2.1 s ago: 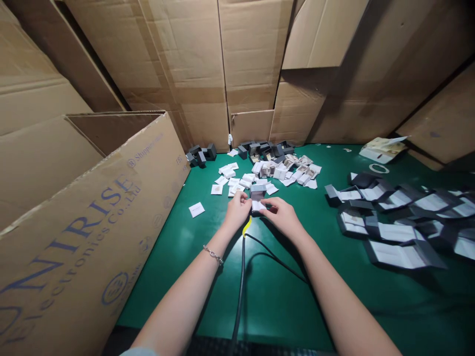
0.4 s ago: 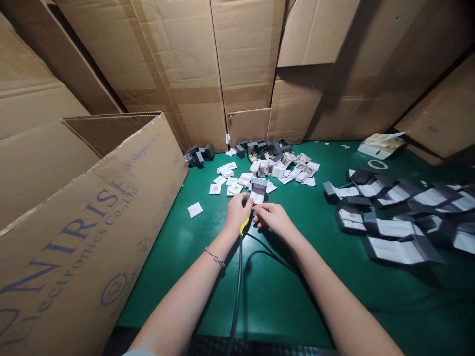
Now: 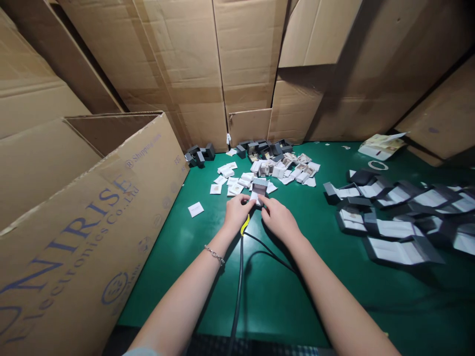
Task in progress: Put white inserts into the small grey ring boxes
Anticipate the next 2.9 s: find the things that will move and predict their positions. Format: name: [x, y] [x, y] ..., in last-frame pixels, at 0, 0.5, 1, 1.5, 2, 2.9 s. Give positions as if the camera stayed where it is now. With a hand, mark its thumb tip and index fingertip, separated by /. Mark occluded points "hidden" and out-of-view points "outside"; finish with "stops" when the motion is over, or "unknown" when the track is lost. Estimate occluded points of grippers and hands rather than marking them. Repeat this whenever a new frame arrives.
left hand: [254, 200]/[253, 199] [253, 200]/[256, 203] [252, 204]/[255, 201] [259, 208]/[264, 203] [260, 206]/[263, 209] [253, 207]/[263, 203]

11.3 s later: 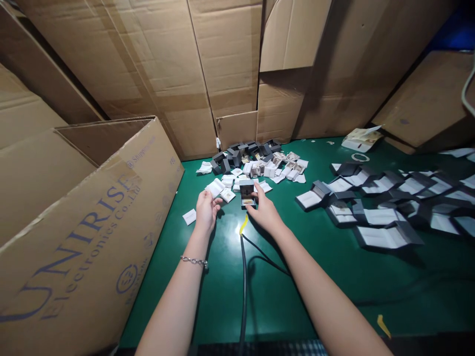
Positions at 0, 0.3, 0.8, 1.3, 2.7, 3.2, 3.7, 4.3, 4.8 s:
white ring insert: [215, 189] [232, 194] [242, 198] [244, 198] [254, 197] [252, 200] [253, 202] stops
left hand: [212, 189]/[212, 192] [229, 191]/[224, 196] [237, 198]/[234, 198] [241, 201]/[239, 203] [248, 210]/[251, 210] [253, 216]/[255, 214] stops
right hand: [248, 205]/[251, 184] [248, 194]/[247, 191] [246, 198]/[249, 203] [246, 199]/[246, 200] [261, 200]/[258, 200] [261, 202]/[255, 202] [259, 202]/[254, 199] [259, 203]/[253, 201] [257, 199]/[253, 204]

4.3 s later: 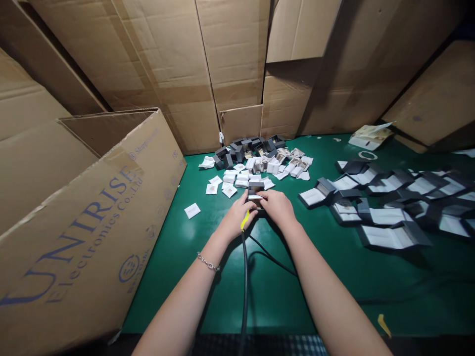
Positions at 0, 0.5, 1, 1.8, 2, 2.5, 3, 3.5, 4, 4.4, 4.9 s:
flat white square card: [192, 211] [192, 211] [192, 211] [192, 211] [192, 211] [192, 211] [192, 211] [192, 211] [192, 211] [192, 210] [202, 207]
left hand: [256, 212]/[257, 211] [255, 213]/[256, 212] [255, 217]/[256, 216] [255, 218]/[257, 215] [254, 217]/[257, 214] [250, 209]/[252, 207] [252, 211]/[254, 208] [252, 211]/[254, 210] [216, 198]/[217, 193] [210, 209]/[212, 196] [223, 203]/[225, 191]
right hand: [261, 199]/[255, 196] [259, 195]/[255, 200] [257, 198]/[257, 203] [258, 203]/[257, 200] [258, 203]/[257, 199] [262, 196]/[255, 195] [262, 204]/[255, 205] [256, 206]/[247, 205] [250, 207]/[249, 204] [251, 211]/[251, 204] [250, 206]/[249, 209]

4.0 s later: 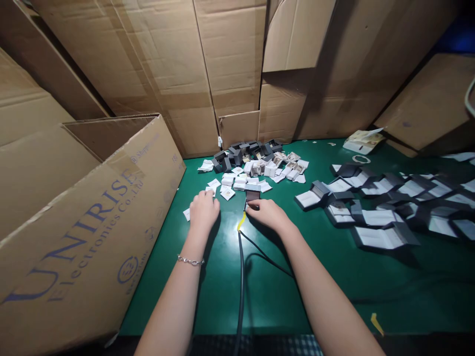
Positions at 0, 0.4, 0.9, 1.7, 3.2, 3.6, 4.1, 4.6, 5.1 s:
flat white square card: [188, 214] [191, 212] [201, 209] [214, 206] [214, 206] [214, 206] [216, 205] stops
left hand: [215, 200]/[216, 196] [208, 211]/[210, 199] [222, 205]/[223, 193] [246, 211]/[243, 200] [245, 211]/[243, 203] [244, 211]/[244, 202] [228, 197]/[234, 197] [224, 207]/[217, 203] [223, 203]/[217, 203]

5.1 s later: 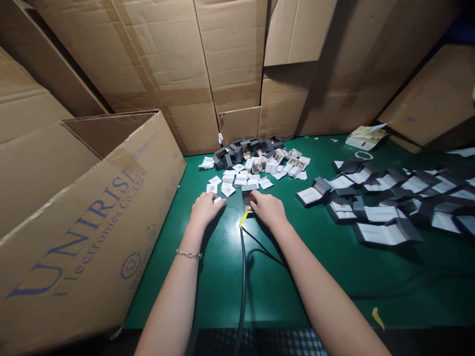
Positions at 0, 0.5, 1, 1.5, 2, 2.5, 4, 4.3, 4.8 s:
white ring insert: hidden hidden [253, 181] [253, 181] [253, 181] [253, 181] [261, 188] [254, 187] [251, 193]
left hand: [224, 200]/[218, 200] [226, 195]/[223, 192] [247, 205]/[242, 187] [247, 205]/[243, 189] [247, 205]/[243, 189] [228, 198]/[227, 192] [252, 216]/[249, 214] [249, 209]/[249, 211] [250, 209]/[248, 212]
right hand: [253, 202]/[252, 198] [253, 202]/[252, 197] [257, 202]/[250, 201] [255, 203]/[249, 204] [256, 205]/[251, 208] [256, 206]/[251, 208] [266, 187]/[261, 189] [260, 189]/[255, 188] [258, 191]/[253, 190]

